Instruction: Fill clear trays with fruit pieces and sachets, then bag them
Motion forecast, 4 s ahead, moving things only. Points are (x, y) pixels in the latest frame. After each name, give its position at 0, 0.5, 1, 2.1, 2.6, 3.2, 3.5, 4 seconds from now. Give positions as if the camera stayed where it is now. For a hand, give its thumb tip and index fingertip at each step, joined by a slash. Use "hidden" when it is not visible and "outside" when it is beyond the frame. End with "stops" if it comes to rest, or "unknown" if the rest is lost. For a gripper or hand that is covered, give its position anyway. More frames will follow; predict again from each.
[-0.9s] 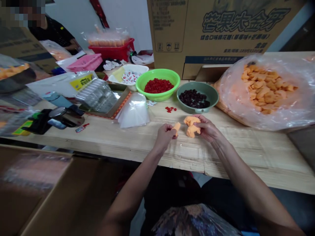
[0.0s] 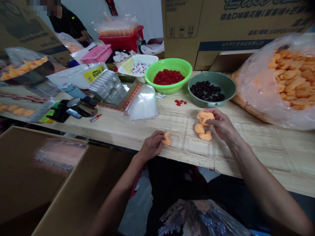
orange fruit pieces: (167, 139) (166, 137) (171, 138) (169, 139) (170, 134) (168, 131) stops
orange fruit pieces: (204, 125) (201, 125) (202, 131) (202, 131) (212, 125) (214, 125) (208, 140) (205, 144)
left hand: (161, 142)/(166, 140) (168, 138)/(163, 136) (166, 143)/(172, 137) (165, 137)/(166, 138) (167, 132)/(170, 130) (195, 126)/(198, 120) (193, 139)/(194, 135) (193, 145)/(198, 146)
right hand: (206, 121)/(205, 113) (203, 115)/(202, 112) (194, 120)/(194, 116) (180, 148)/(169, 141) (201, 144)/(189, 135) (222, 134)/(220, 132) (216, 150)/(209, 150) (214, 162)/(198, 149)

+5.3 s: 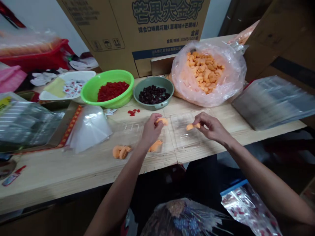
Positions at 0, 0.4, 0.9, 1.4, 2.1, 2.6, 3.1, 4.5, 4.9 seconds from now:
orange fruit pieces: (192, 126) (193, 134) (194, 135) (186, 137) (186, 135) (185, 133) stops
orange fruit pieces: hidden hidden hidden hidden hidden hidden (200, 87) (217, 125) (216, 132)
left hand: (163, 122)/(164, 119) (186, 138)/(186, 135) (185, 140)/(189, 135) (181, 137)/(181, 134) (183, 143)/(185, 139) (176, 150)/(189, 141) (176, 147)/(184, 139) (210, 127)/(213, 125) (214, 134)/(214, 135)
right hand: (196, 126)/(195, 126) (204, 134)/(201, 131) (203, 138)/(200, 136) (200, 143)/(191, 141) (201, 148)/(187, 138) (219, 99)/(207, 94) (189, 77)/(190, 75) (234, 117)/(226, 114) (227, 124)/(223, 128)

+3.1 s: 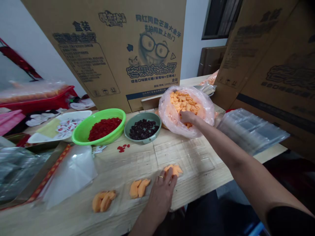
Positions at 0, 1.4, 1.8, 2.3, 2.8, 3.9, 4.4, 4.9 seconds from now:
orange fruit pieces: (186, 121) (208, 158) (208, 164) (207, 165) (203, 163) (208, 167) stops
left hand: (168, 188)/(176, 177) (198, 161)/(201, 159) (204, 169)/(205, 170) (204, 175)/(206, 173) (202, 177)/(206, 173) (145, 211)/(148, 191) (151, 215)/(152, 194) (122, 223)/(117, 199)
right hand: (174, 114)/(175, 112) (218, 150)/(211, 146) (215, 157)/(213, 160) (219, 167)/(212, 164) (212, 155)/(209, 156) (192, 184)/(184, 167) (172, 187)/(165, 171) (160, 208)/(147, 195)

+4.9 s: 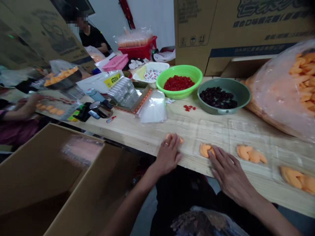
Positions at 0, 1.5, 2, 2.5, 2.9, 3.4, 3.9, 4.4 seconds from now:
handful of dark dried fruit: hidden hidden (218, 101) (226, 97) (195, 118) (201, 123) (213, 125) (236, 130)
dark dried fruit piece: hidden hidden hidden hidden (176, 152) (176, 152) (176, 152) (180, 147)
left hand: (180, 154)/(179, 139) (157, 118)/(156, 113) (161, 118)/(162, 115) (166, 120)/(169, 118) (187, 114)/(186, 114) (180, 123)/(184, 123) (175, 133)/(176, 134) (173, 151)/(175, 152)
right hand: (215, 168)/(210, 153) (211, 103)/(213, 96) (215, 105)/(215, 101) (219, 93)/(221, 94) (185, 114)/(184, 114) (191, 120)/(193, 122) (202, 121)/(208, 123) (228, 128)/(236, 126)

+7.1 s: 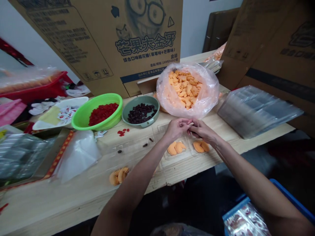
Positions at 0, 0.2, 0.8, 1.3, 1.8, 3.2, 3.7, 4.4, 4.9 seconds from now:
handful of dark dried fruit: (192, 126) (198, 130) (209, 129) (213, 122) (208, 123) hidden (127, 149) (126, 140) (123, 137)
left hand: (191, 125)/(191, 122) (181, 122)/(182, 120) (184, 125)/(186, 126) (191, 131)/(192, 131) (193, 124)/(194, 125) (105, 155)/(108, 153) (116, 154)/(120, 154) (125, 150)/(126, 151) (117, 137)/(118, 135)
right hand: (185, 127)/(187, 127) (191, 122)/(193, 125) (201, 123)/(201, 127) (208, 121)/(207, 120) (208, 123)/(201, 121) unknown

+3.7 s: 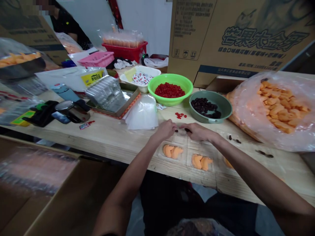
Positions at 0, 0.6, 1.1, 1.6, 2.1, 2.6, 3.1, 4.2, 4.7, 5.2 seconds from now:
handful of dark dried fruit: (188, 130) (192, 122) (198, 119) (211, 102) hidden hidden hidden hidden hidden hidden
small red fruit pieces: (181, 115) (181, 115) (181, 115) (181, 115) (181, 117) (179, 116) (165, 122) (167, 127) (167, 127) (170, 126)
left hand: (174, 128)/(176, 130) (183, 130)/(183, 131) (193, 116)/(194, 115) (182, 132)/(183, 133) (182, 119)/(185, 118) (179, 119)/(178, 118) (168, 120)/(168, 120) (164, 124)/(166, 123) (165, 127)/(166, 126) (167, 125)/(169, 125)
right hand: (189, 134)/(179, 129) (189, 124)/(186, 126) (193, 112)/(193, 114) (205, 99)/(202, 97) (178, 94)/(174, 93) (182, 103)/(178, 103) (182, 121)/(179, 117) (183, 129)/(179, 129) (183, 126)/(178, 125) (184, 128)/(177, 129)

